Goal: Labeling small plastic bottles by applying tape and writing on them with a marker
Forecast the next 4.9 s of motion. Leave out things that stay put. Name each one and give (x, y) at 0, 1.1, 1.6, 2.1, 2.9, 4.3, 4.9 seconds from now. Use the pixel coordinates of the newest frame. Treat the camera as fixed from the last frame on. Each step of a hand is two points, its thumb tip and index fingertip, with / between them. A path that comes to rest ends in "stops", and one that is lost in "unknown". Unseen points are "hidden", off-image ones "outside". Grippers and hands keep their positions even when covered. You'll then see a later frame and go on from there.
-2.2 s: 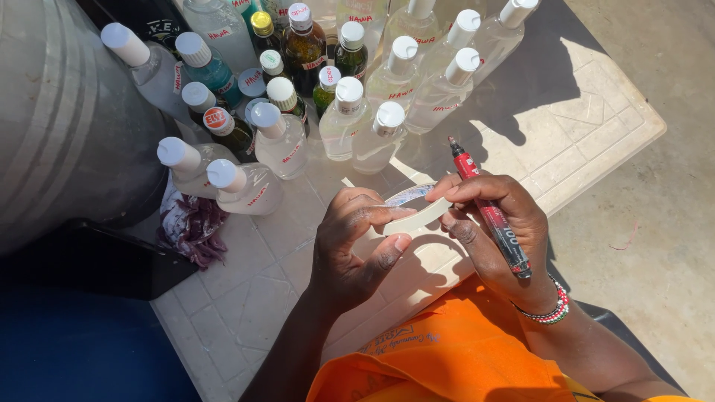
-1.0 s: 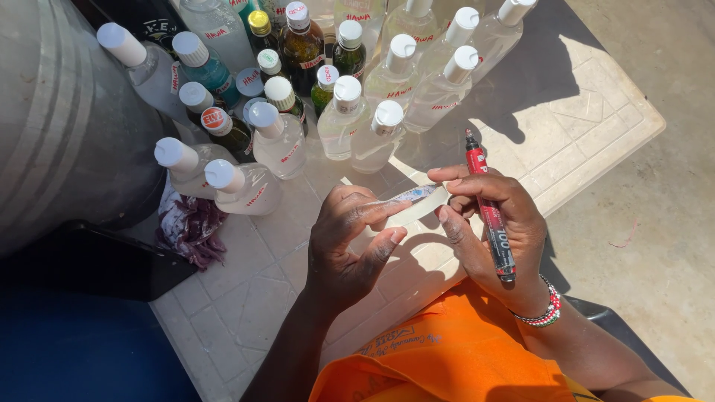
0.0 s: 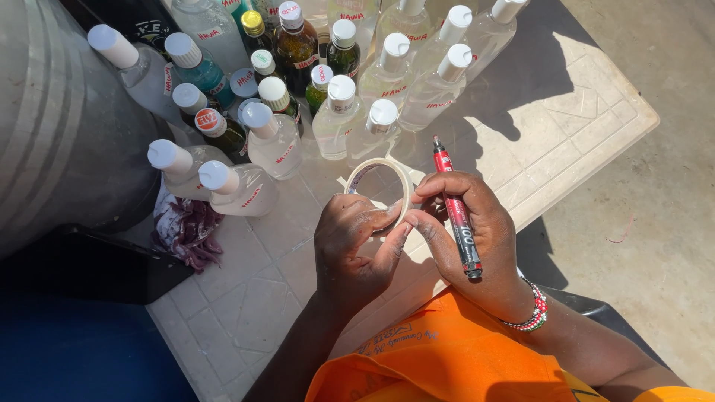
red permanent marker: (457, 211) (460, 204) (478, 201) (482, 190) (458, 204) (500, 192) (464, 215)
roll of masking tape: (378, 195) (382, 197) (391, 206) (373, 212) (372, 214) (250, 272) (249, 270)
small strip of masking tape: hidden hidden (423, 206) (420, 199) (414, 206) (442, 186) (409, 213)
left hand: (409, 221)/(395, 214) (411, 220)/(400, 209) (413, 224)/(396, 219) (397, 219)/(377, 227) (395, 218)/(378, 225) (280, 270)/(275, 294) (409, 218)/(404, 201)
right hand: (412, 213)/(422, 193) (426, 203)/(437, 184) (442, 201)/(454, 178) (442, 193)/(456, 168) (417, 213)/(424, 191) (446, 194)/(474, 175) (418, 222)/(432, 202)

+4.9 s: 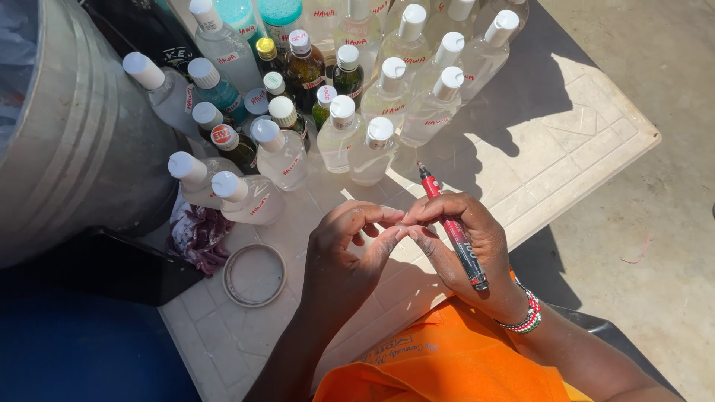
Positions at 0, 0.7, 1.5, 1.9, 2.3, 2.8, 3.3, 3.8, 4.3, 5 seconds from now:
red permanent marker: (454, 228) (430, 205) (435, 209) (433, 166) (472, 195) outside outside outside (225, 359) (440, 164)
small strip of masking tape: (402, 224) (378, 200) (366, 200) outside outside outside outside outside outside (389, 158)
left hand: (402, 229)/(398, 213) (372, 201)/(371, 195) (349, 218)/(343, 216) outside outside outside outside outside outside (382, 165)/(374, 160)
right hand: (411, 233)/(423, 215) (388, 205)/(405, 191) (379, 199)/(410, 193) (370, 175)/(419, 152) (411, 150)/(427, 167) outside outside outside (148, 397)/(149, 383) (396, 154)/(420, 140)

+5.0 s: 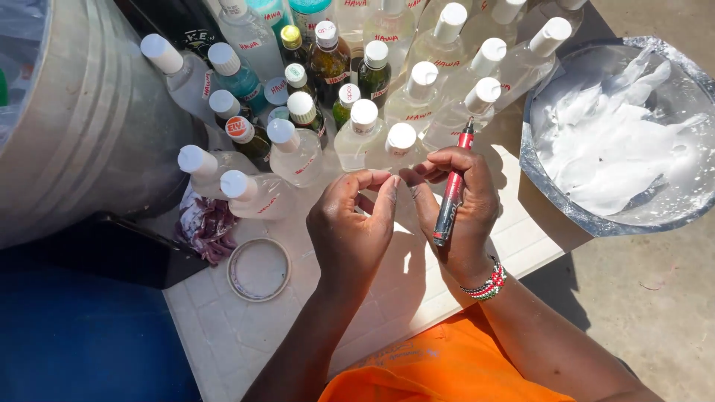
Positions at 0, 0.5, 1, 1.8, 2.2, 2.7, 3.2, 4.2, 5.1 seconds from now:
red permanent marker: (454, 183) (449, 171) (457, 177) (465, 190) (504, 229) (447, 242) (444, 242) (447, 237) (453, 230)
small strip of masking tape: (400, 171) (401, 168) (394, 183) hidden hidden (392, 208) (392, 206) stops
clear plastic bottle with white cap: (393, 153) (393, 153) (388, 166) (391, 190) (399, 204) (387, 203) stops
left hand: (391, 178)/(383, 172) (384, 174)/(371, 164) (379, 180)/(357, 156) (405, 205)/(384, 175) (414, 223)/(390, 201) (400, 225)/(377, 202) stops
right hand: (408, 167)/(435, 156) (404, 172)/(428, 160) (416, 175)/(434, 166) (421, 180)/(429, 180) (467, 211)/(455, 181) (404, 228)/(415, 210) (398, 227)/(409, 210) (405, 219)/(415, 205) (412, 215)/(423, 200)

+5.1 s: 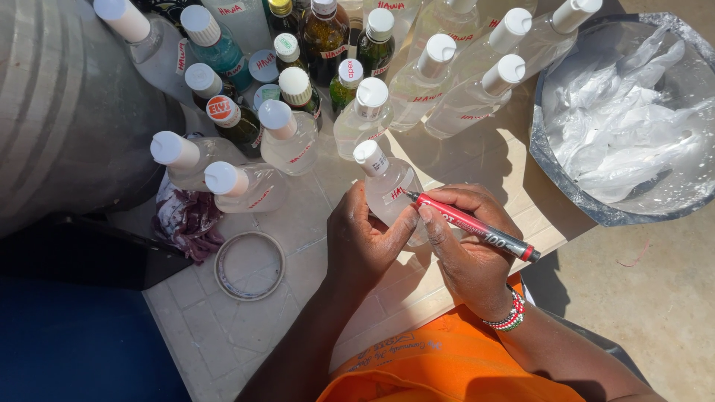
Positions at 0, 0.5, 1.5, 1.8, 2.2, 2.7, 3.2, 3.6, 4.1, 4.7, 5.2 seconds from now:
red permanent marker: (473, 226) (474, 217) (477, 211) (500, 211) (501, 211) (584, 166) (551, 94) (516, 134) (471, 144) (631, 125) outside
small strip of masking tape: (397, 193) (397, 192) (398, 189) (410, 199) hidden hidden hidden hidden hidden hidden hidden
clear plastic bottle with white cap: (391, 190) (391, 190) (393, 189) (401, 196) (355, 186) (340, 184) stops
clear plastic bottle with white cap: (473, 102) (473, 102) (473, 102) (473, 102) (473, 102) (473, 102) (471, 102) (437, 139) (403, 139) (410, 141) (410, 141)
left hand: (413, 215)/(382, 192) (415, 212)/(383, 194) (416, 211)/(383, 192) (419, 219)/(387, 194) (371, 187)/(341, 163) (343, 194)/(329, 158) (336, 184)/(316, 153) (343, 188)/(313, 155) (382, 193)/(324, 179) (379, 209)/(358, 204) (391, 228)/(385, 229)
right hand: (427, 209)/(438, 193) (430, 204)/(441, 186) (434, 199)/(446, 183) (457, 193)/(466, 175) (467, 193)/(467, 170) (555, 137)/(573, 112) (491, 76)/(526, 51) (455, 120)/(491, 91) (410, 136)/(445, 105) (587, 90)/(597, 51) outside

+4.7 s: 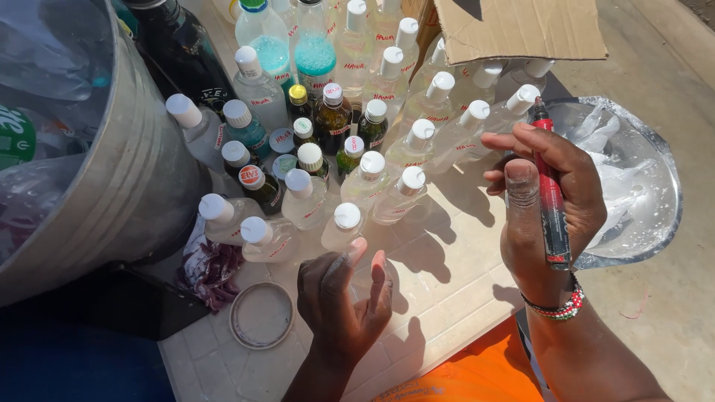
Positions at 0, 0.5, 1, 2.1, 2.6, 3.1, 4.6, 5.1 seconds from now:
red permanent marker: (550, 184) (611, 134) outside hidden outside hidden (518, 248) (594, 343)
left hand: (376, 254)/(359, 249) (387, 269)/(382, 269) (411, 278)/(410, 277) (416, 266)/(418, 259) (421, 278)/(419, 265) (393, 266)/(391, 263) (138, 382)/(108, 385) (287, 342)/(282, 332)
right hand: (516, 162)/(521, 136) (561, 99)/(570, 86) outside outside outside unknown

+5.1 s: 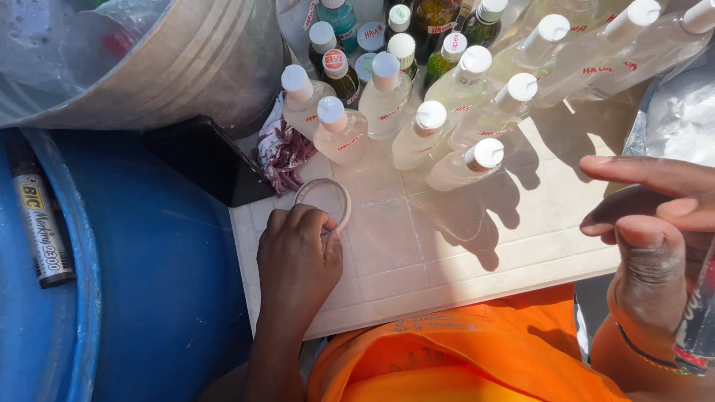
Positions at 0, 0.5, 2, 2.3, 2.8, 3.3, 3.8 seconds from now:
red permanent marker: (702, 313) (543, 283) (550, 307) (587, 309) (601, 310) (585, 277) (561, 314)
roll of masking tape: (322, 207) (431, 239) (430, 245) (451, 254) (457, 276) (456, 249) (431, 253)
left hand: (334, 241)/(331, 230) (421, 272)/(419, 273) (468, 295)/(450, 285) (488, 310)/(478, 300) (495, 331)/(488, 312) (495, 303)/(483, 302) (462, 303)/(445, 300)
right hand: (653, 212)/(671, 220) (450, 278)/(507, 270) (484, 278)/(519, 282) (508, 290)/(558, 286) (516, 303)/(560, 289) (513, 283)/(549, 267) (487, 312)/(515, 295)

